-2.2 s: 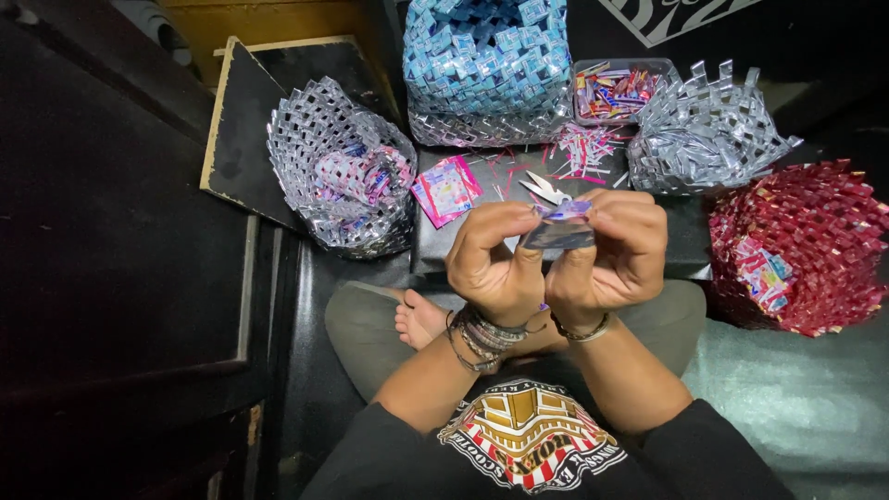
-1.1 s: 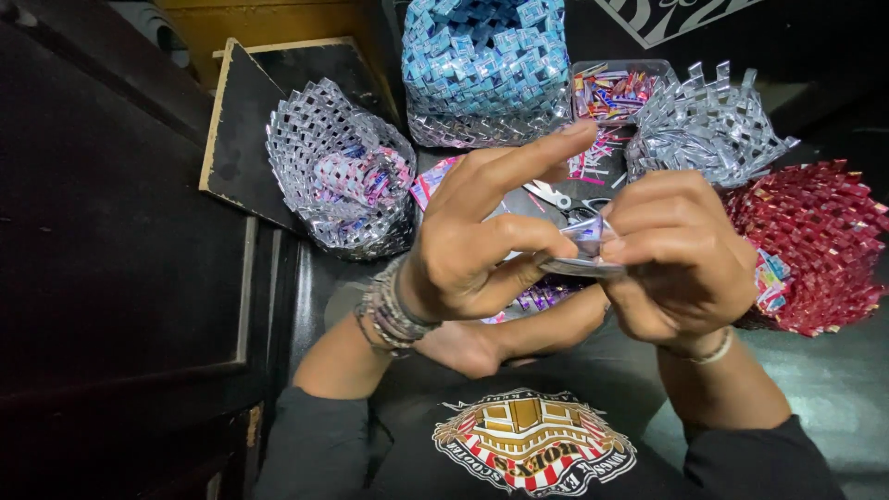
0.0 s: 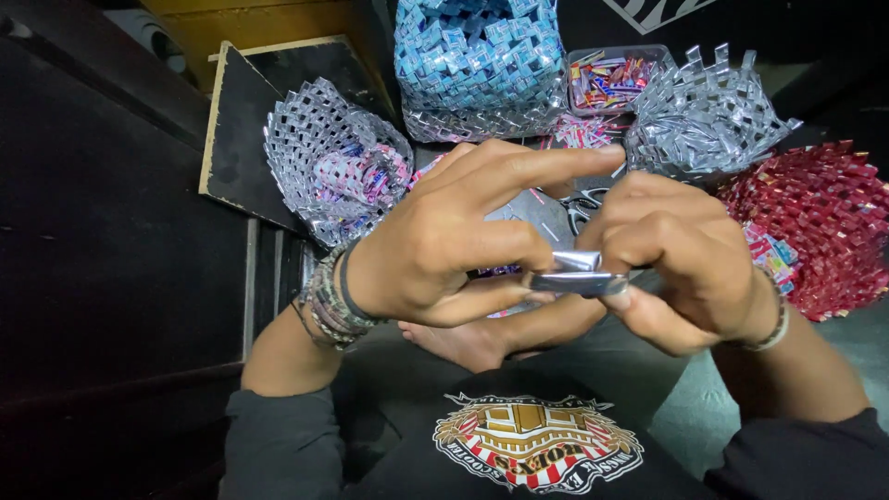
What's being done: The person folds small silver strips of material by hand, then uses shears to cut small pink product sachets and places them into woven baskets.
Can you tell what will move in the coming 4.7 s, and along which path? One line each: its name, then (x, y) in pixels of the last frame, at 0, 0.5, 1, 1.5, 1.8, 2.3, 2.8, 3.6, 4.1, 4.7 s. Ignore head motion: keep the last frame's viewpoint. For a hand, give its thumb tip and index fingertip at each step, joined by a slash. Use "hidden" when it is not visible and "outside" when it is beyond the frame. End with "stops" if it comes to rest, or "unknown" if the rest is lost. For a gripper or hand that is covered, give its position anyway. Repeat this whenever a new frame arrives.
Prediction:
folded silver foil strip: (575, 275) (566, 259) (567, 226) (588, 191) (578, 175) (563, 159) (514, 161) (561, 184) (549, 184) (547, 173)
left hand: (535, 252)/(535, 242) (527, 267)/(522, 252) (530, 236)/(517, 227) (561, 202)/(559, 192) (562, 188)/(559, 185) (536, 174)/(534, 168) (513, 159)/(505, 147) (551, 195)/(553, 174) (541, 191)/(537, 179) (537, 179)/(533, 171)
right hand: (723, 243)/(717, 231) (622, 270)/(617, 274) (613, 233)/(609, 232) (619, 203)/(611, 202) (580, 201)/(587, 174) (600, 145)/(596, 134) (516, 188)/(513, 154) (572, 197)/(571, 172) (562, 187)/(570, 188) (553, 173)/(554, 172)

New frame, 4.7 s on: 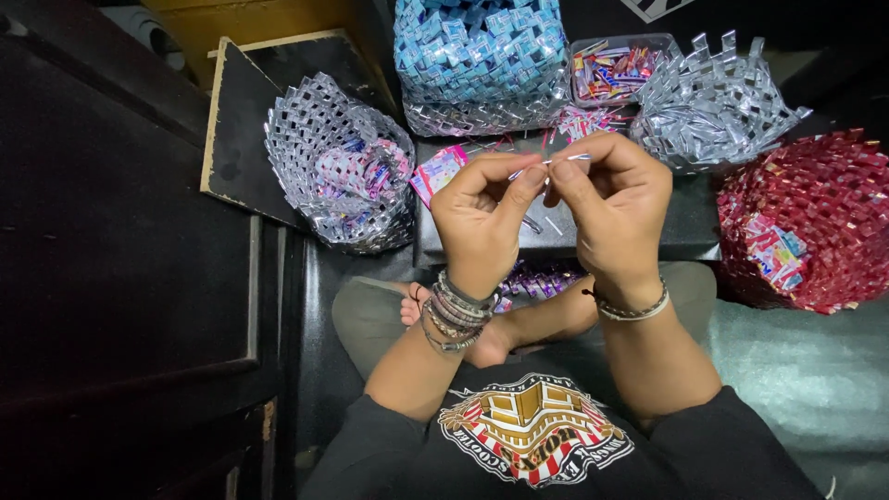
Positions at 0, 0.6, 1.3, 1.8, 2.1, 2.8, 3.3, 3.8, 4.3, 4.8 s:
folded silver foil strip: (549, 164) (537, 160) (546, 175) (543, 177) (550, 175) (556, 174) (558, 181) (553, 195) stops
left hand: (538, 170)/(535, 161) (514, 156)/(512, 134) (533, 165)/(546, 201) (484, 163)/(532, 158) (531, 177)/(533, 179) (512, 176)/(523, 168) (547, 192)/(545, 179) (542, 196)/(539, 170) (536, 204)/(540, 191) (532, 196)/(543, 196)
right hand: (555, 163)/(556, 163) (579, 155)/(565, 146) (571, 178)/(588, 168) (582, 176)/(612, 154) (573, 170)/(598, 135) (593, 152)/(572, 189) (597, 159)/(573, 183) (572, 209)/(575, 188) (575, 216)/(577, 199) (580, 209)/(577, 196)

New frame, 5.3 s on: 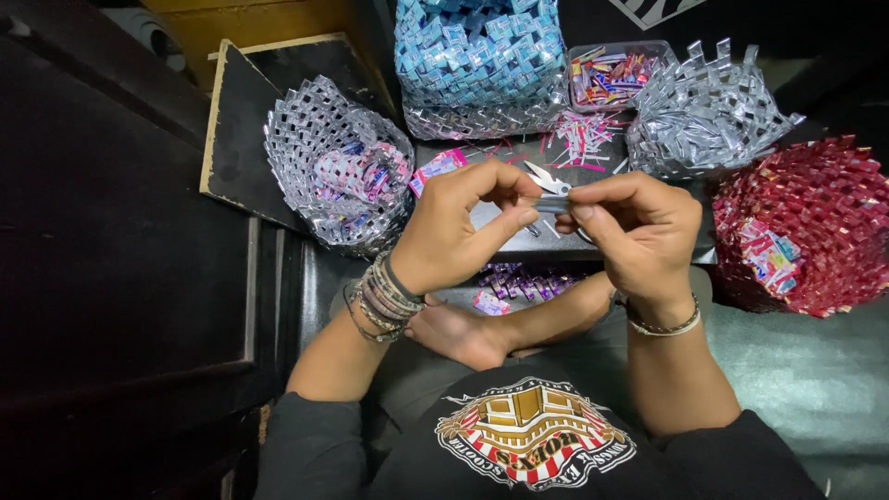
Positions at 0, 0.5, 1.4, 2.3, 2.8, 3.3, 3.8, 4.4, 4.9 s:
folded silver foil strip: (551, 204) (560, 203) (554, 198) (566, 182) (580, 175) (582, 176) (563, 178) (561, 175) (552, 170)
left hand: (533, 210)/(533, 199) (546, 208)/(548, 200) (532, 196)/(529, 205) (556, 190)/(556, 182) (565, 178)/(565, 174) (550, 176)/(566, 167) (515, 192)/(543, 168) (557, 184)/(557, 197) (507, 155)/(543, 173)
right hand: (578, 209)/(577, 200) (590, 205)/(590, 202) (572, 196)/(583, 202) (594, 199)/(617, 186) (585, 177)/(592, 175) (626, 169)/(611, 164) (613, 195)/(603, 171) (576, 174)/(571, 185) (587, 166)/(573, 187)

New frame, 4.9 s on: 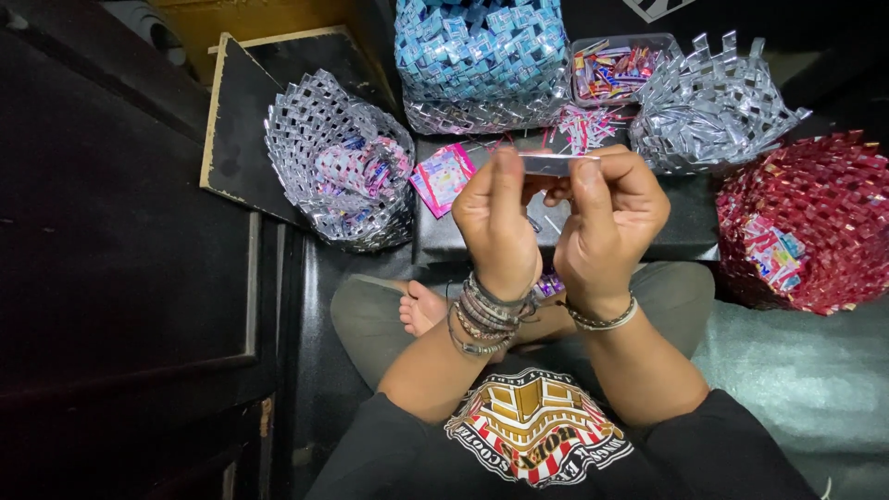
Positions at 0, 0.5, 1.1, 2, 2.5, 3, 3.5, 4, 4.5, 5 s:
folded silver foil strip: (551, 164) (560, 164) (529, 161) hidden hidden hidden hidden hidden hidden hidden
pink Klin sachet: (443, 178) (443, 178) (443, 178) (443, 178) (443, 178) (443, 178) (443, 178) (443, 178) (417, 161) (448, 134)
left hand: (506, 149)/(542, 167) (542, 158)/(542, 181) (507, 153)/(516, 177) (451, 186)/(459, 196) (484, 220)/(476, 208) (469, 225)/(469, 220) (413, 189)/(417, 200) (428, 185)/(425, 190) (426, 188)/(424, 189) (415, 180)/(408, 170)
right hand: (587, 159)/(574, 181) (595, 155)/(578, 183) (546, 153)/(550, 152) (750, 116)/(757, 75) (572, 226)/(573, 217) (509, 162)/(522, 158) (454, 161)/(474, 152) (429, 163)/(437, 139) (427, 163)/(425, 129) (451, 134)/(455, 125)

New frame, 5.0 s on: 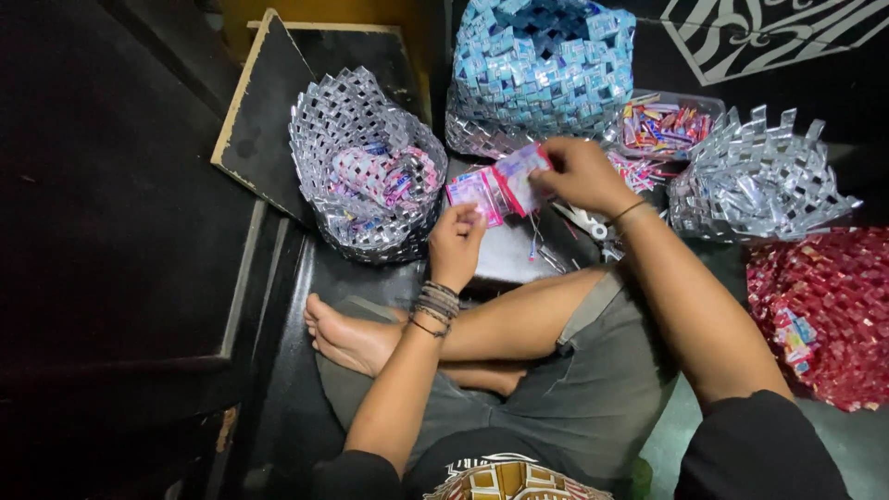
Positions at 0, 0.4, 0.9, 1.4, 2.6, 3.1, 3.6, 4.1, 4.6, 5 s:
black-handled shears: (596, 229) (596, 229) (596, 229) (596, 229) (602, 232) (587, 196) (559, 203) stops
pink Klin sachet: (524, 179) (518, 167) (498, 172) (466, 192) (454, 196) (461, 186) (453, 181) (472, 180) stops
left hand: (482, 219)/(475, 207) (507, 194)/(502, 186) (473, 193)/(482, 176) (459, 198)/(469, 193) (468, 201)/(464, 192) (475, 187)/(459, 184) (463, 177)/(447, 176) (486, 178)/(473, 177) (486, 180)/(476, 187) (490, 183)/(480, 191)
right hand: (534, 182)/(538, 173) (531, 163)/(537, 145) (536, 158)/(530, 153) (601, 201)/(632, 192) (642, 255)/(624, 219) (618, 229)/(606, 190) (557, 237)/(552, 188) (555, 241)/(548, 195) (560, 240)/(554, 196) (562, 244)/(556, 203)

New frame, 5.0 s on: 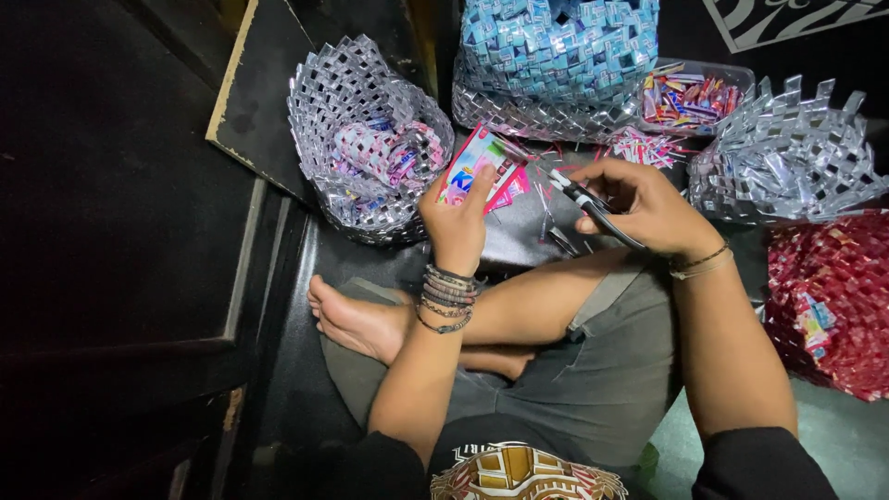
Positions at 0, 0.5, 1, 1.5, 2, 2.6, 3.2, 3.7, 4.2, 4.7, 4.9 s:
black-handled shears: (574, 192) (573, 192) (575, 193) (576, 194) (578, 194) (587, 179) (585, 191) (598, 205) (598, 205) (598, 205) hidden
pink Klin sachet: (482, 168) (480, 175) (495, 178) (499, 181) (505, 183) (502, 171) (510, 147) (536, 162) (572, 154) (516, 169) (535, 188)
left hand: (500, 167)/(489, 176) (485, 169)/(479, 164) (497, 175)/(491, 172) (506, 176)/(499, 179) (512, 176)/(505, 180) (506, 166)/(500, 164) (460, 153)/(502, 161) (460, 163)/(531, 163) (493, 179)/(528, 172) (511, 169)/(515, 174) (534, 190)/(531, 205)
right hand: (577, 233)/(572, 187) (578, 234)/(574, 193) (576, 233)/(571, 191) (577, 231)/(572, 189) (577, 228)/(572, 187) (588, 212)/(592, 175) (604, 220)/(603, 184) (578, 170)/(574, 148) (611, 145)/(613, 143) (556, 203)/(544, 181) (571, 169)/(577, 136)

